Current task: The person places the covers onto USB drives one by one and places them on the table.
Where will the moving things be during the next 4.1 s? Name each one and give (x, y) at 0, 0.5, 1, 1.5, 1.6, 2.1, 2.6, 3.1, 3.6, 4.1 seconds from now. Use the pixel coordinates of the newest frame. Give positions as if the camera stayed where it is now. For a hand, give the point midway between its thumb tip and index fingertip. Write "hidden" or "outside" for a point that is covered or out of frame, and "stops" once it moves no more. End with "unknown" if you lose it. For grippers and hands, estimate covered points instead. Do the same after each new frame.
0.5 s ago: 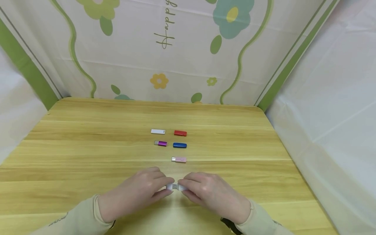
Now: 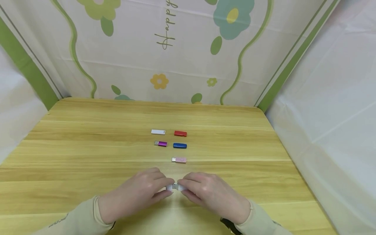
white USB drive: (180, 187) (177, 186) (174, 183) (166, 177) (164, 176) (159, 163) (155, 155) (151, 156) (149, 157) (148, 157)
white USB cap: (170, 187) (170, 185) (167, 183) (162, 178) (161, 176) (155, 162) (152, 155) (148, 156) stops
left hand: (172, 191) (169, 190) (165, 184) (158, 181) (157, 179) (153, 167) (148, 160) (145, 160) stops
right hand: (179, 192) (176, 191) (173, 185) (169, 179) (167, 178) (159, 166) (153, 159) (148, 159) stops

